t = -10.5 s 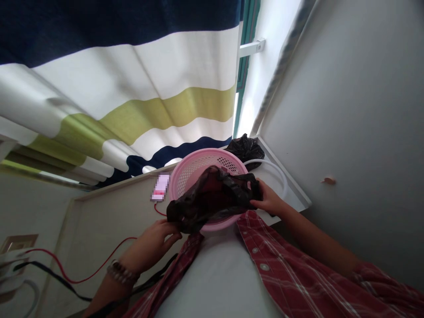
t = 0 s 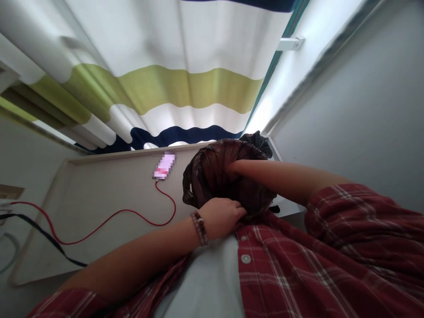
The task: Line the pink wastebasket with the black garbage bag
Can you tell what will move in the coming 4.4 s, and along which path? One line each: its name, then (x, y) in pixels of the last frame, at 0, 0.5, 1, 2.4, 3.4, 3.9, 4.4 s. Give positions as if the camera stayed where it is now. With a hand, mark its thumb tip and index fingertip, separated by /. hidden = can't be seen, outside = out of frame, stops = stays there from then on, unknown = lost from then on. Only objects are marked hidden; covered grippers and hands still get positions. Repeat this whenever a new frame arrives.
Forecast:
black garbage bag: (224, 179) (226, 174) (235, 171) (236, 176) (231, 176) (231, 180) (226, 179)
pink wastebasket: (224, 179) (228, 174) (236, 171) (236, 176) (231, 174) (230, 174) (226, 176)
left hand: (241, 224)/(242, 218) (240, 221)/(238, 200) (248, 216)/(245, 210) (242, 224)/(240, 209) (211, 143)/(207, 138) (200, 149)/(196, 146) (203, 139)/(198, 142)

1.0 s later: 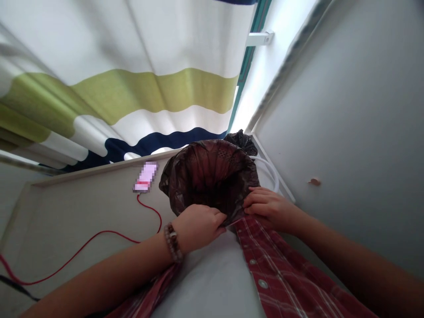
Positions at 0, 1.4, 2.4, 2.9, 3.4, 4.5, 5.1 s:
black garbage bag: (210, 181) (213, 186) (208, 186) (207, 191) (203, 190) stops
pink wastebasket: (211, 181) (213, 186) (208, 184) (205, 184) (203, 186) stops
left hand: (225, 230)/(223, 223) (220, 239)/(219, 221) (181, 152)/(179, 147) (169, 161)/(167, 157) (173, 148)/(171, 151) (176, 147)/(173, 145) (180, 162)/(176, 143)
right hand: (250, 215)/(247, 216) (245, 169)/(244, 152) (241, 164)/(235, 148) (240, 164)/(237, 152) (238, 167)/(231, 145) (234, 166)/(228, 147) (232, 162)/(233, 166)

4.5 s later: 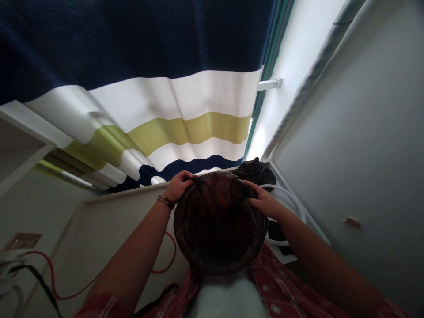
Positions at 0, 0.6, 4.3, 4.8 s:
black garbage bag: (220, 222) (219, 223) (211, 231) (213, 229)
pink wastebasket: (220, 221) (219, 223) (211, 231) (213, 229)
left hand: (195, 180)/(193, 178) (199, 195)/(196, 176) (183, 219)/(185, 197) (183, 220)/(186, 197)
right hand: (249, 200)/(243, 181) (246, 196)/(248, 200) unknown

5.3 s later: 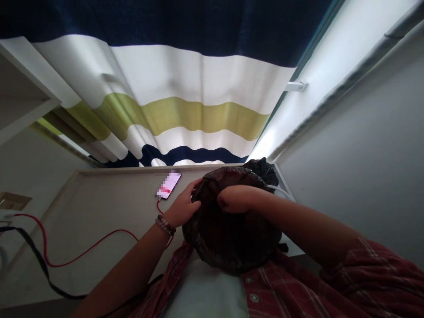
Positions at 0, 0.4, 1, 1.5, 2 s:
black garbage bag: (232, 219) (234, 218) (237, 221) (240, 224) (244, 225)
pink wastebasket: (232, 219) (234, 218) (237, 221) (240, 224) (244, 225)
left hand: (202, 201)/(205, 179) (222, 168)/(221, 163) (245, 171)/(236, 175) (245, 175)/(246, 173) (248, 175)/(242, 174)

